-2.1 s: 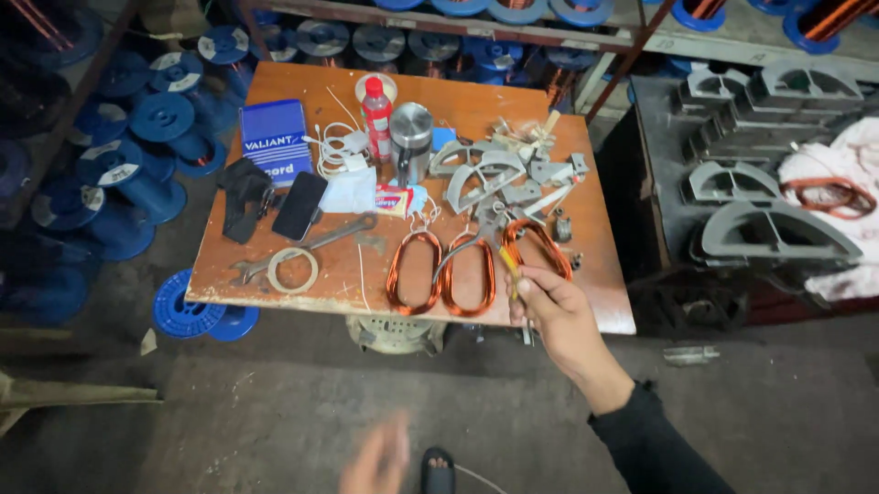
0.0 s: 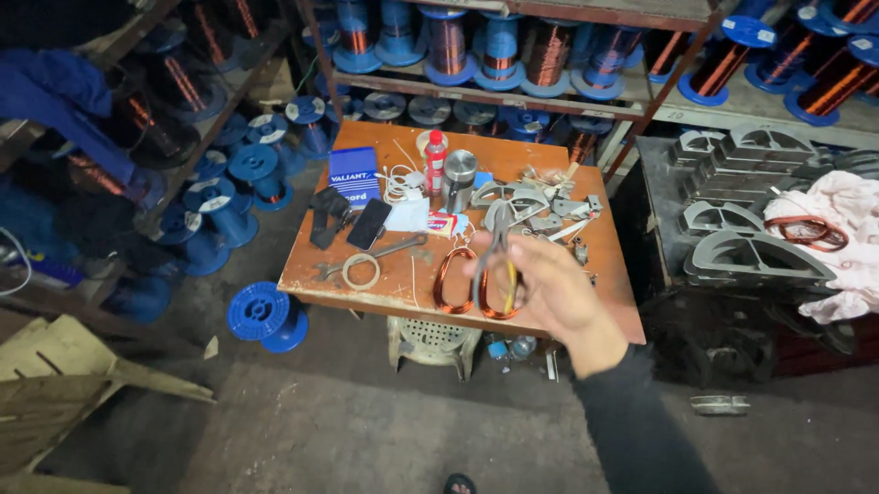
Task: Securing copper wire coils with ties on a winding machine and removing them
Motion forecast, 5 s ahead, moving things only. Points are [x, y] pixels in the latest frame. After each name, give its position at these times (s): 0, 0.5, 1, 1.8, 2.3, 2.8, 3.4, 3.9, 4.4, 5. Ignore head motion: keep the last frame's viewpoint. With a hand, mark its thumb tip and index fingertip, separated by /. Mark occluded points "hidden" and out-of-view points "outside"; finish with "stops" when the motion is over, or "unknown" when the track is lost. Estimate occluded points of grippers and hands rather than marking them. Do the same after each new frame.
cutting pliers with one yellow handle: [497, 261] [518, 281] [494, 349] outside outside outside outside outside outside outside
right hand: [508, 253]/[476, 237] [553, 250]/[482, 240] [508, 336]/[458, 318] outside outside outside outside outside outside outside

